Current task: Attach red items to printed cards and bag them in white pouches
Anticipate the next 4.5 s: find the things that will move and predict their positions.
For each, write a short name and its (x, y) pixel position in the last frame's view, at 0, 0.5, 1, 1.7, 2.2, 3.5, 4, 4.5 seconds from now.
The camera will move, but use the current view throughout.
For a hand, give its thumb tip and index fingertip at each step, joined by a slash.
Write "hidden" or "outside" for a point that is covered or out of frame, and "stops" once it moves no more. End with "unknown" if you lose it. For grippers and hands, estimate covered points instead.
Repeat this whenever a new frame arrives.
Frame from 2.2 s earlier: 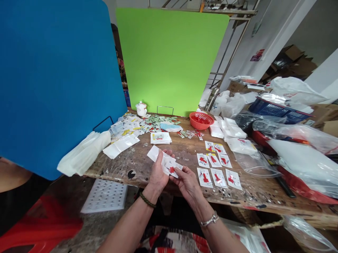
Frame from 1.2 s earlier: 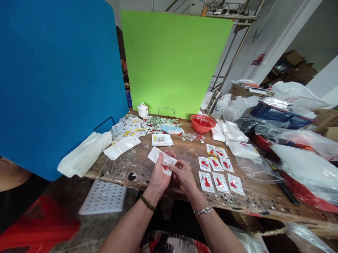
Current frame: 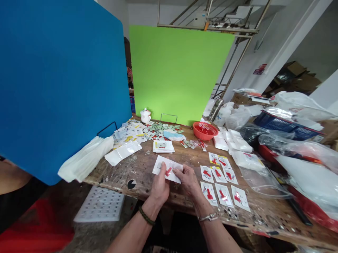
white pouch with card and red item: (168, 169) (163, 146) stops
white plastic pouch: hidden hidden hidden (152, 148) (160, 166) (186, 166) (190, 167) (191, 165)
white plastic pouch: hidden hidden (130, 149) (140, 154) (146, 157) (151, 162) stops
left hand: (165, 161)/(167, 158) (149, 151)/(149, 148) (129, 153)/(127, 146) (139, 148)/(139, 145) (142, 152)/(142, 152) (182, 170)/(179, 173) (176, 171)/(177, 171) (178, 169)/(179, 169)
right hand: (173, 168)/(176, 170) (168, 143)/(168, 146) (161, 161)/(158, 157) (161, 156)/(162, 149) (170, 162)/(169, 165) (180, 171)/(182, 176) (184, 174)/(181, 176) (185, 171)/(181, 172)

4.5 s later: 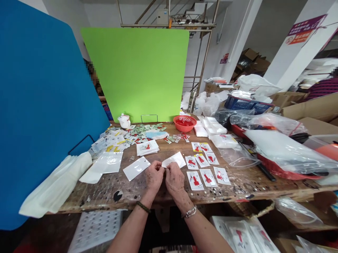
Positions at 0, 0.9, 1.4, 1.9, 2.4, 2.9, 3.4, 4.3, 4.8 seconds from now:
white plastic pouch: (174, 161) (167, 165) (161, 164) (159, 166) (158, 165) (160, 166) (160, 165) (147, 164) (148, 163)
yellow-topped card with red item: (196, 147) (196, 147) (196, 147) (196, 147) (196, 147) (196, 147) (196, 144) (170, 166) (168, 169)
left hand: (163, 167)/(164, 167) (159, 160)/(155, 160) (163, 157)/(163, 154) (160, 158)/(161, 158) (161, 159)/(162, 157) (163, 160)/(163, 158) (161, 159)/(162, 157) (146, 154)/(148, 154) (147, 154)/(149, 153)
right hand: (170, 168)/(167, 170) (173, 160)/(175, 163) (165, 164)/(170, 165) (179, 167)/(180, 163) (199, 148)/(197, 140) (199, 149)/(196, 143) (195, 146)/(193, 142) (167, 166)/(171, 164) (164, 169)/(168, 167)

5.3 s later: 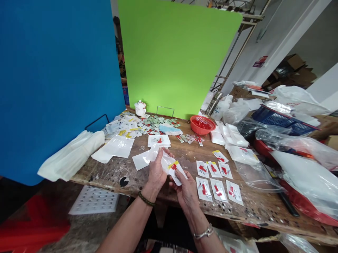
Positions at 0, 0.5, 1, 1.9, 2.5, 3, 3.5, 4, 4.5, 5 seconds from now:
white plastic pouch: (161, 157) (165, 159) (165, 160) (163, 158) (162, 157) (165, 159) (154, 158) (160, 159) (163, 159) (166, 162)
yellow-topped card with red item: (177, 172) (175, 169) (177, 168) (175, 169) (172, 177) (172, 185) (178, 177) (171, 177) (172, 174) (177, 175)
left hand: (162, 147)/(164, 149) (166, 149)/(166, 149) (166, 151)/(166, 149) (167, 155)/(165, 151) (164, 151)/(163, 150) (168, 157)/(167, 152) (155, 149)/(157, 151) (161, 150)/(163, 151) (165, 153)/(168, 152) (163, 154)/(169, 152)
right hand: (176, 169)/(179, 170) (173, 167)/(177, 170) (174, 165)/(178, 168) (173, 167)/(175, 169) (172, 172)/(169, 165) (171, 179)/(163, 166) (176, 172)/(178, 170) (170, 171)/(173, 173) (170, 169)/(173, 171) (173, 169)/(175, 170)

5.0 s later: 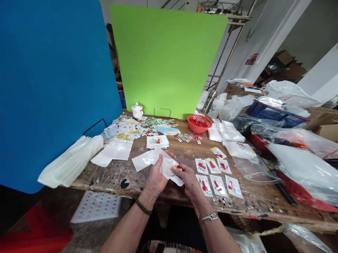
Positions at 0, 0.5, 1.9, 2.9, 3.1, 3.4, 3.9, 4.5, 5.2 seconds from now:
yellow-topped card with red item: (176, 174) (178, 173) (169, 169) (167, 168) (170, 171) (172, 173) (174, 174) (171, 171) (171, 171)
left hand: (162, 154)/(167, 152) (163, 155)/(167, 153) (161, 155)/(162, 153) (159, 155)/(161, 154) (163, 155)/(165, 153) (165, 156)/(167, 153) (167, 159)/(168, 156) (167, 159)/(164, 154) (169, 162)/(164, 154)

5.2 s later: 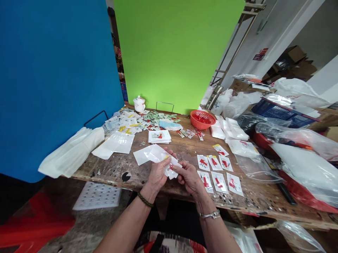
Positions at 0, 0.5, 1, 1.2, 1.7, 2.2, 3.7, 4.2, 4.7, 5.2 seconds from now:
white plastic pouch: (166, 159) (167, 160) (166, 161) (164, 161) (164, 159) (165, 159) (176, 163) (175, 166) (165, 168) (153, 137)
yellow-topped card with red item: (173, 167) (172, 166) (170, 166) (169, 166) (168, 165) (168, 161) (174, 164) (172, 167) (165, 169) (153, 138)
left hand: (172, 157)/(166, 149) (171, 156)/(170, 150) (167, 153)/(167, 150) (166, 153)/(166, 150) (164, 152)/(165, 151) (164, 152)/(166, 149) (173, 158)/(171, 156) (172, 160)/(170, 157) (162, 163)/(159, 162) (141, 145)/(137, 139)
right hand: (172, 165)/(178, 167) (174, 163)/(178, 165) (174, 163)/(181, 167) (175, 161)/(177, 166) (170, 171)/(170, 164) (175, 164)/(180, 160) (181, 164)/(183, 164) (182, 166)/(182, 164) (170, 163)/(172, 164) (160, 136)/(162, 139)

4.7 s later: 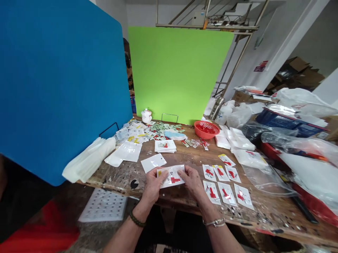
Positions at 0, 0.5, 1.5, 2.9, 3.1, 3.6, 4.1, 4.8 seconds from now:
white plastic pouch: (171, 176) (160, 146) (165, 145) stops
white plastic pouch: (153, 163) (153, 163) (163, 169) (180, 167) (181, 168) (184, 165) (178, 178) (176, 174)
yellow-topped card with red item: (171, 177) (159, 147) (165, 145) stops
left hand: (169, 171)/(166, 170) (149, 154)/(145, 148) (157, 163)/(159, 157) (173, 170)/(172, 171) (171, 173)/(172, 173) (173, 172)/(175, 174) (171, 168)/(170, 165) (173, 171)/(168, 172)
right hand: (175, 171)/(177, 172) (166, 145)/(168, 147) (171, 167)/(175, 171) (173, 171)/(173, 175) (173, 172)/(172, 176) (179, 172)/(176, 169) (185, 168)/(185, 170) (184, 170)/(184, 170)

